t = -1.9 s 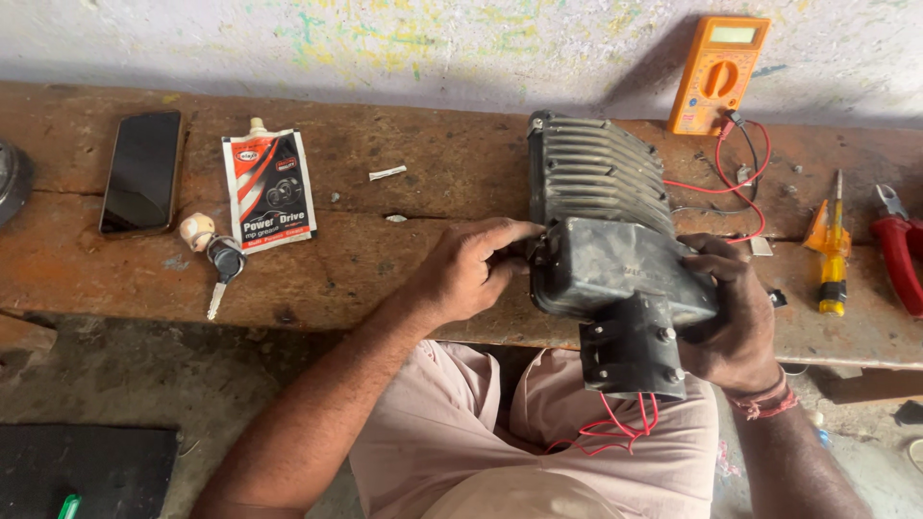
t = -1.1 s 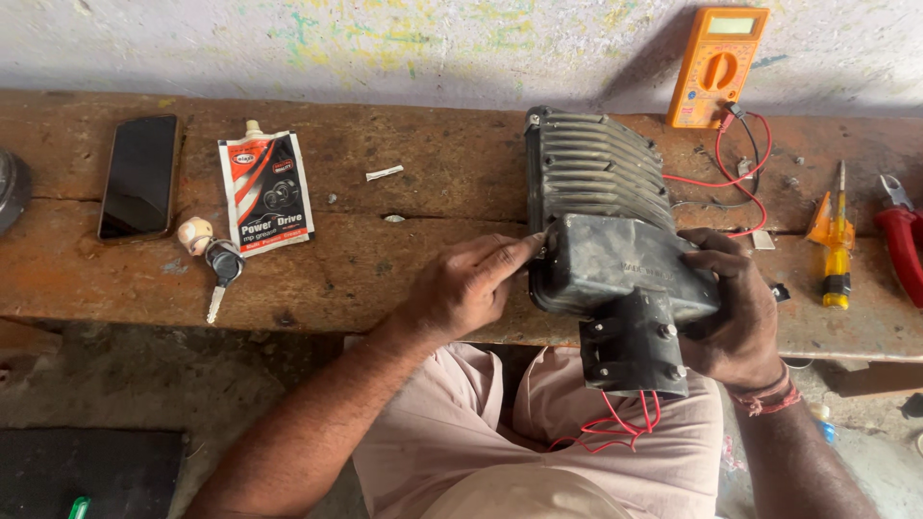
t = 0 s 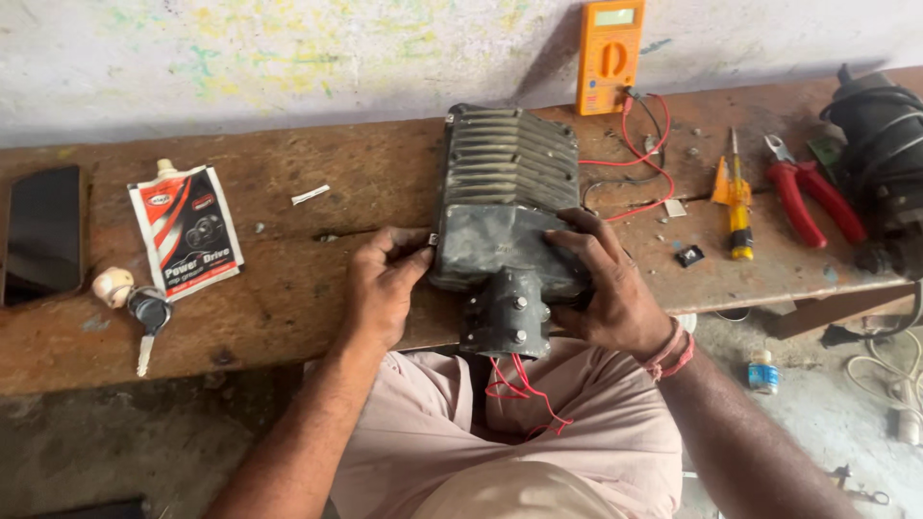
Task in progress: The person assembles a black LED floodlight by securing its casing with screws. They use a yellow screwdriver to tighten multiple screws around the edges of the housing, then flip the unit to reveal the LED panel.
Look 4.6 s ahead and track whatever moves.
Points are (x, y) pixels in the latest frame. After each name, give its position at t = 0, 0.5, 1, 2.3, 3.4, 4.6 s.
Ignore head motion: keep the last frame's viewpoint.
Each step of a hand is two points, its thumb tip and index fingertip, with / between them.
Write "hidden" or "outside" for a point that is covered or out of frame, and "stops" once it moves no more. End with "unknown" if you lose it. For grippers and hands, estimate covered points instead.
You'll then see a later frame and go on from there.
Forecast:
black LED floodlight: (508, 219) (509, 218) (510, 217) (506, 233) (506, 241) (509, 234)
yellow screwdriver: (738, 205) (738, 205) (773, 138) (376, 221) (357, 210) (358, 211)
right hand: (556, 310)/(551, 234) (702, 216)/(735, 204) (771, 205)/(777, 190) (488, 195)/(471, 163) (448, 195)/(419, 148) (444, 181)/(389, 84)

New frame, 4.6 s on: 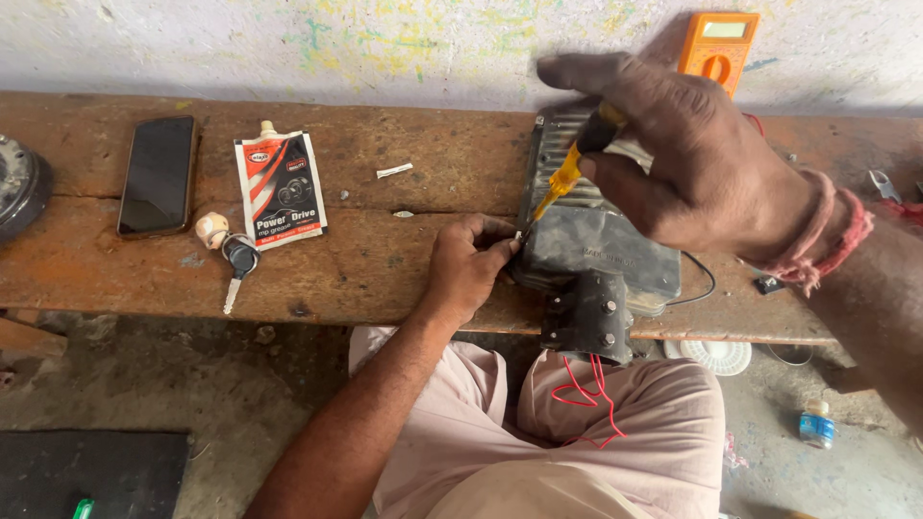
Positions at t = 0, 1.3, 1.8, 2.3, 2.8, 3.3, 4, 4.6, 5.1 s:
yellow screwdriver: (567, 173) (565, 179) (571, 172) (566, 170) (559, 176) (551, 182) (548, 185) (548, 177) (548, 175)
left hand: (515, 242)/(513, 236) (514, 242)/(514, 237) (516, 243)/(515, 236) (514, 243)/(514, 236) (516, 243)/(515, 228) (550, 278)/(520, 210) (552, 285)/(509, 197) (550, 285)/(504, 193) (547, 283)/(497, 191)
right hand: (581, 169)/(554, 69) (576, 179)/(561, 81) (575, 175)/(558, 96) (582, 165)/(551, 62) (580, 175)/(548, 138) (581, 174)/(557, 151) (602, 175)/(567, 142) (596, 171)/(565, 137) (577, 160)/(547, 126)

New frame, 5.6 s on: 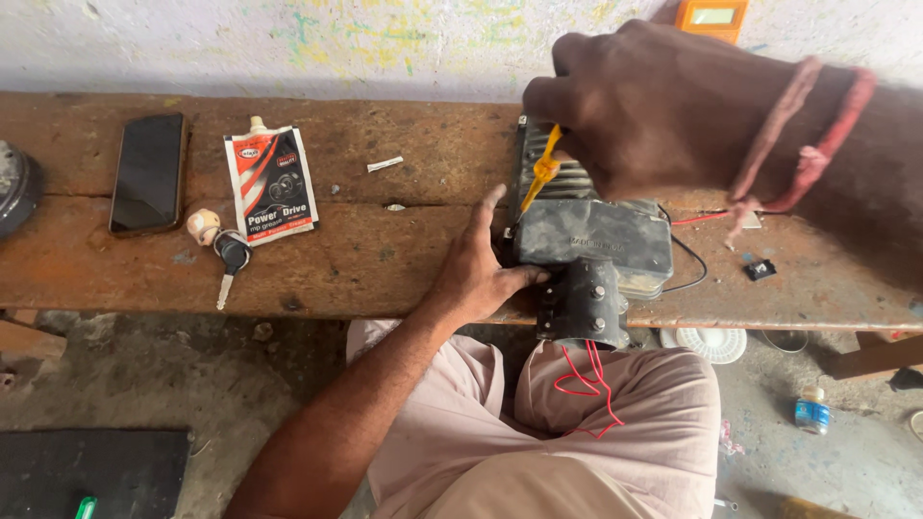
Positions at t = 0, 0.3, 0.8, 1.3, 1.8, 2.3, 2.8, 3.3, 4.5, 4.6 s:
yellow screwdriver: (544, 167) (543, 170) (542, 164) (530, 168) (529, 167) (537, 178) (531, 168) (564, 173) (819, 250) (819, 250)
left hand: (543, 278)/(496, 185) (544, 279)/(491, 185) (544, 278)/(492, 182) (543, 278)/(488, 178) (543, 278)/(488, 178) (545, 280)/(490, 179) (545, 277)/(491, 179) (544, 280)/(491, 185) (542, 241)/(509, 222) (540, 234)/(498, 216)
right hand: (594, 156)/(565, 118) (565, 161)/(537, 131) (587, 150)/(555, 113) (568, 147)/(531, 114) (577, 154)/(545, 110) (555, 160)/(531, 133) (562, 154)/(537, 117) (583, 156)/(596, 131) (658, 322)/(694, 238) (656, 318)/(688, 233)

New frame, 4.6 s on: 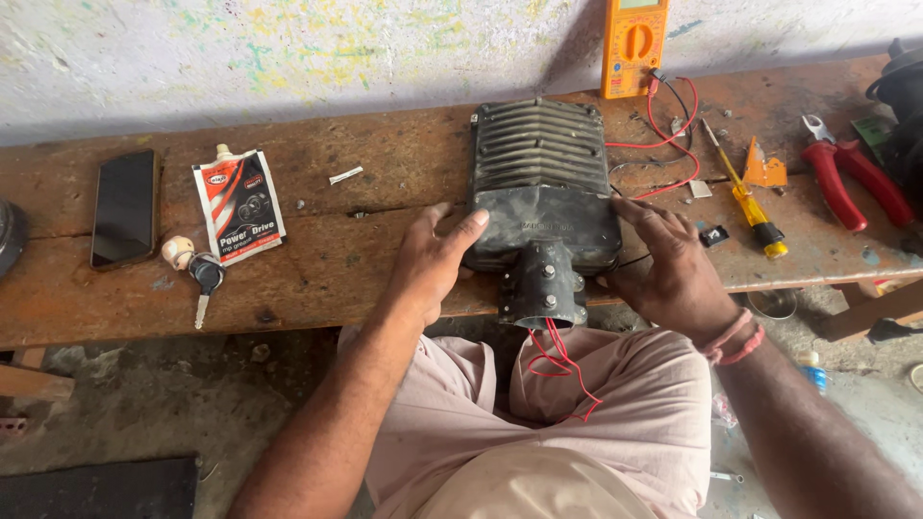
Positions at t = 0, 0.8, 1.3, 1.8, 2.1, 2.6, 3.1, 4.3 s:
black LED floodlight: (541, 205) (489, 193) (459, 240) (472, 204) (472, 208) (471, 207) (488, 213) (520, 212)
left hand: (482, 218)/(450, 208) (383, 189)/(422, 191) (362, 205)/(391, 201) (423, 147)/(426, 145) (436, 148)/(422, 154) (444, 138)/(408, 161) (547, 137)/(529, 123) (664, 84)/(670, 61)
right hand: (603, 285)/(618, 200) (586, 253)/(592, 197) (592, 242)/(576, 226) (593, 245)/(576, 239) (589, 248)/(573, 239) (587, 252)/(572, 241) (591, 246)/(575, 237) (591, 245)/(573, 229)

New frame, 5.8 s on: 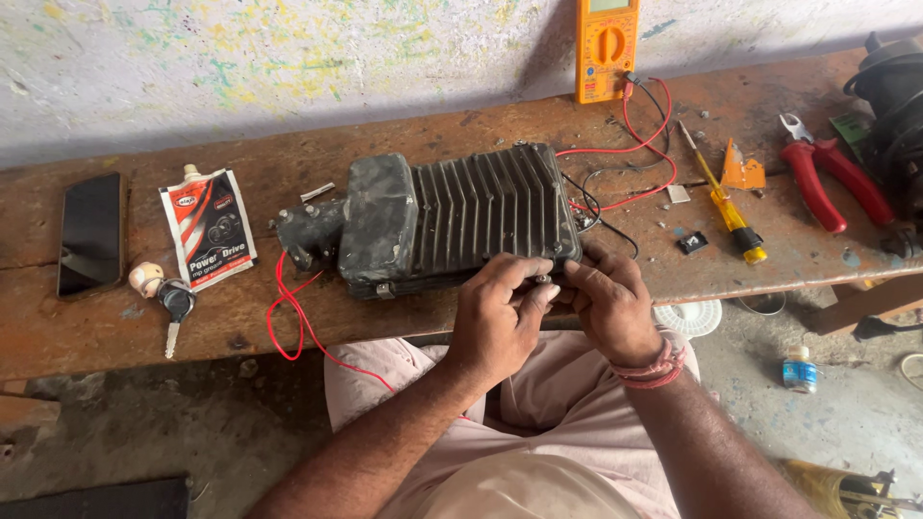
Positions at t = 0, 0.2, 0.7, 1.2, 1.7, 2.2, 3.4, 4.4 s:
left hand: (551, 289)/(546, 269) (555, 289)/(546, 275) (556, 279)/(544, 265) (552, 273)/(541, 263) (549, 265)/(533, 262) (536, 273)/(544, 256) (538, 268)/(540, 259) (549, 265)/(534, 260)
right hand: (575, 264)/(556, 254) (580, 260)/(560, 259) (578, 258)/(554, 258) (563, 284)/(548, 253) (543, 277)/(546, 253) stops

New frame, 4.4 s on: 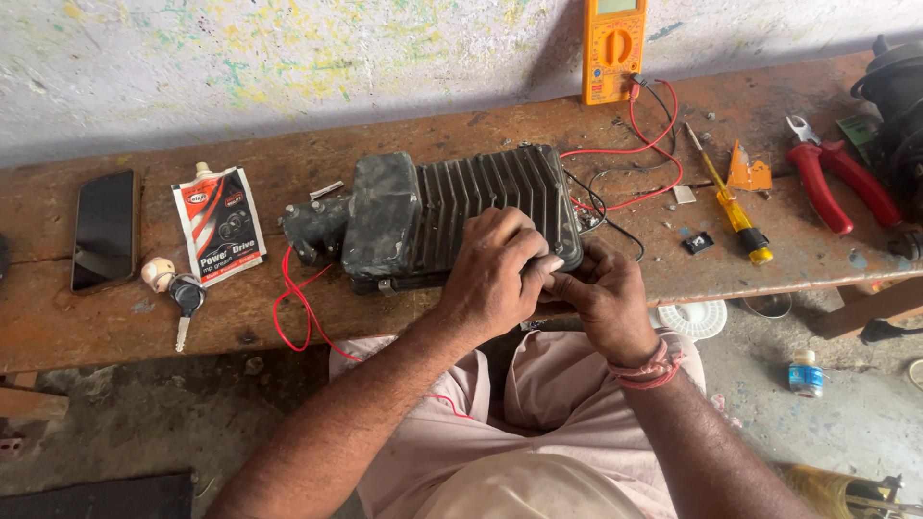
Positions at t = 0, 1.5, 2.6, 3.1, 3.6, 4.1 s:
red-handled pliers: (825, 169) (825, 169) (832, 163) (649, 225) (604, 256) (567, 282)
left hand: (556, 263)/(542, 258) (536, 289)/(542, 267) (523, 256)/(534, 237) (513, 250)/(532, 229) (523, 278)/(542, 262) (525, 295)/(537, 277)
right hand: (550, 275)/(553, 253) (550, 275)/(550, 253) (832, 197)/(847, 188) (701, 284)/(687, 278) (557, 302)/(550, 290) (708, 253)/(729, 245)

